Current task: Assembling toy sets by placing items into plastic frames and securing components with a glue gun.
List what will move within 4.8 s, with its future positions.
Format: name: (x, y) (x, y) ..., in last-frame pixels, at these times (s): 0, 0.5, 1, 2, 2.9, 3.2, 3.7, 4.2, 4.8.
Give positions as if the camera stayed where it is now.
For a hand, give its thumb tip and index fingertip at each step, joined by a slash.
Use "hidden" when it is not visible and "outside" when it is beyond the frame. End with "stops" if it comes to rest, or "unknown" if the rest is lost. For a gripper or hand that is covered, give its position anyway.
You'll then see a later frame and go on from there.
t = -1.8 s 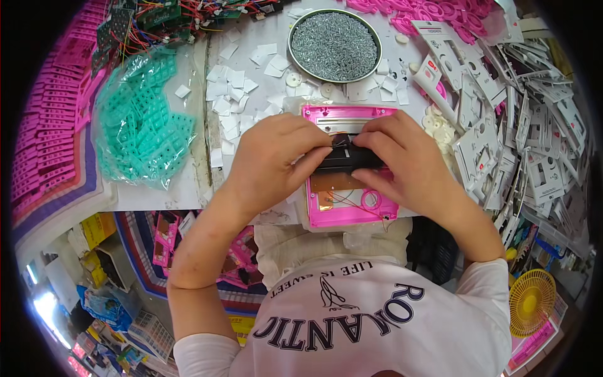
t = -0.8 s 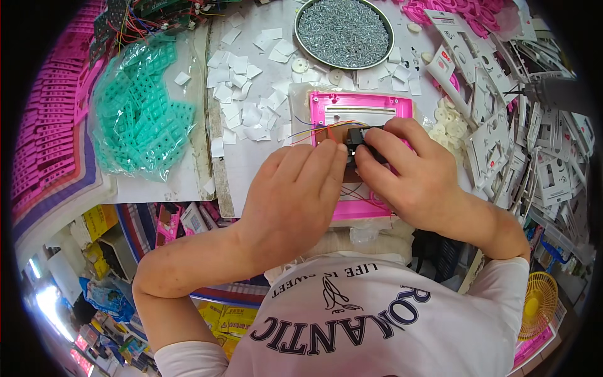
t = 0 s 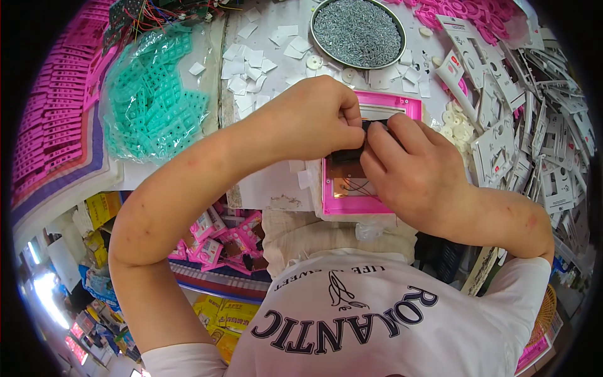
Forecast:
black plastic module: (363, 141) (361, 148) (382, 139) (382, 139) (380, 138) (371, 139) (364, 142) (373, 134) (371, 111)
gray electric screwdriver: hidden hidden (559, 91) (565, 219) (557, 171) (541, 151) (526, 164) (532, 76) (532, 76)
left hand: (354, 134)/(343, 132) (361, 130)/(344, 125) (359, 31)/(348, 28) (374, 169)/(377, 152) (358, 171)/(359, 134) (355, 162)/(355, 132) (356, 160)/(357, 132) (356, 157)/(355, 123) (359, 160)/(353, 111)

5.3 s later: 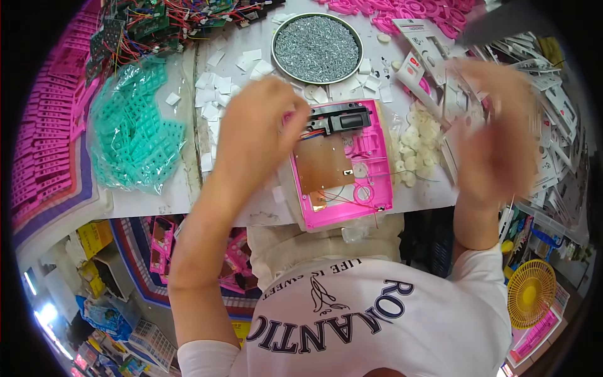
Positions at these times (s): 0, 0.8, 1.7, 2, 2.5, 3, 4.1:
black plastic module: (334, 120) (358, 117) (357, 119) (313, 151) hidden hidden hidden
pink toy frame with brown circuit board: (339, 164) (354, 163) (352, 167) (333, 185) hidden hidden hidden
gray electric screwdriver: (499, 23) (529, 118) (474, 71) (469, 41) stops
small pink ring piece: hidden hidden hidden (369, 0) (357, 3) (358, 158) (366, 164)
left hand: (309, 122)/(303, 103) (360, 124)/(356, 124) (356, 134)/(352, 112) (306, 171)/(300, 145) (232, 258)/(229, 218) (340, 168)/(355, 147) (339, 216)/(351, 184)
right hand: (431, 103)/(439, 66) (524, 128)/(500, 18) (369, 78)/(386, 70) outside (370, 9)/(366, 3) (375, 164)/(370, 153) (377, 159)/(379, 141)

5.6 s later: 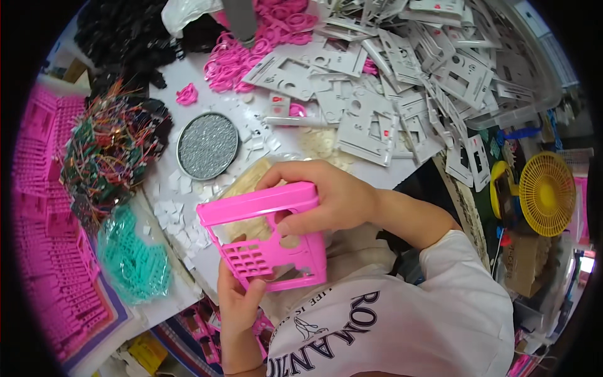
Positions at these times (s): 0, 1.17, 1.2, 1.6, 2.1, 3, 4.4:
pink toy frame with keypad grid: (269, 238) (233, 233) (233, 233) (274, 206) (232, 218) (227, 230) (225, 238)
white printed faceplate: (366, 127) (369, 153) (373, 146) (288, 270) (257, 247) (223, 252) (225, 259)
left hand: (261, 275)/(237, 237) (224, 265)/(214, 246) (223, 266)/(214, 246) (245, 246)/(268, 215) (236, 273)/(205, 239) (253, 266)/(189, 249) (258, 268)/(190, 257)
right hand: (282, 235)/(258, 199) (377, 119)/(366, 105) (379, 117)/(371, 106) (311, 232)/(329, 216) (296, 223)/(278, 193) (244, 242)/(224, 224) (247, 253)/(222, 238)

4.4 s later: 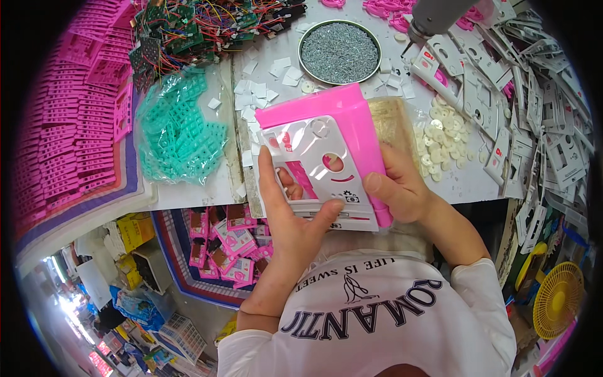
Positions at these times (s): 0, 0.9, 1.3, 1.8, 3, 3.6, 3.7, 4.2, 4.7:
pink toy frame with keypad grid: (325, 151) (301, 141) (313, 136) (324, 136) (366, 156) (369, 148) (363, 151) stops
white printed faceplate: (316, 173) (299, 164) (312, 151) (320, 150) (361, 123) stops
small white plastic disc: hidden hidden hidden hidden hidden hidden hidden (399, 153) (382, 162)
left hand: (339, 202)/(263, 152) (244, 168)/(237, 141) (239, 124)/(264, 129) (264, 147)/(282, 163) (324, 207)/(343, 173) (371, 199)/(379, 165) (371, 198)/(379, 166) (372, 196)/(376, 163) (373, 193)/(372, 167)
right hand: (362, 181)/(331, 149) (354, 209)/(336, 167) (361, 201)/(348, 160) (368, 201)/(357, 161) (406, 170)/(398, 140) (446, 114)/(449, 110) (441, 108)/(443, 106) (410, 152)/(412, 147) (390, 162)/(391, 153)

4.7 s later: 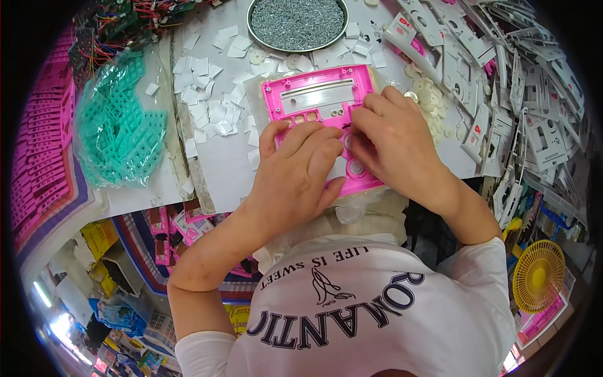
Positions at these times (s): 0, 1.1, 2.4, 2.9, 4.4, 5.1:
gray electric screwdriver: hidden hidden (481, 187) (524, 100) hidden hidden
left hand: (339, 177)/(337, 148) (292, 18)/(288, 16) (347, 163)/(347, 146) (147, 111)/(144, 103) (239, 151)/(236, 138) unknown

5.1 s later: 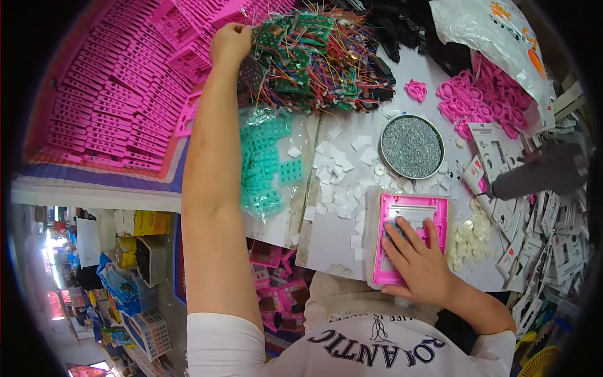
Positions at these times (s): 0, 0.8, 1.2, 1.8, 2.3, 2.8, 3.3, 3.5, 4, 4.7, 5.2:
green and brown circuit board with wires: (268, 34) (241, 31) (253, 21) (280, 32) outside (406, 277) (380, 261) (354, 264) (341, 235) (362, 252) (357, 239)
left hand: (259, 28)/(249, 31) (238, 22)/(243, 7) (236, 18)/(224, 3) (249, 20)/(251, 12) (229, 42)/(214, 41) (360, 260)/(378, 231) (303, 262)/(285, 234) (344, 282)/(348, 258) (331, 250)/(348, 224) (354, 264)/(367, 232) (328, 247)/(364, 227)
right hand: (385, 291)/(390, 241) (387, 285)/(389, 240) (387, 290)/(388, 244) (291, 37)/(303, 43) (345, 9)/(333, 8) (428, 258)/(385, 253) (422, 259)/(420, 245) (404, 267)/(402, 253) (447, 251)/(443, 247) (437, 229)/(426, 211) (395, 247)/(385, 253)

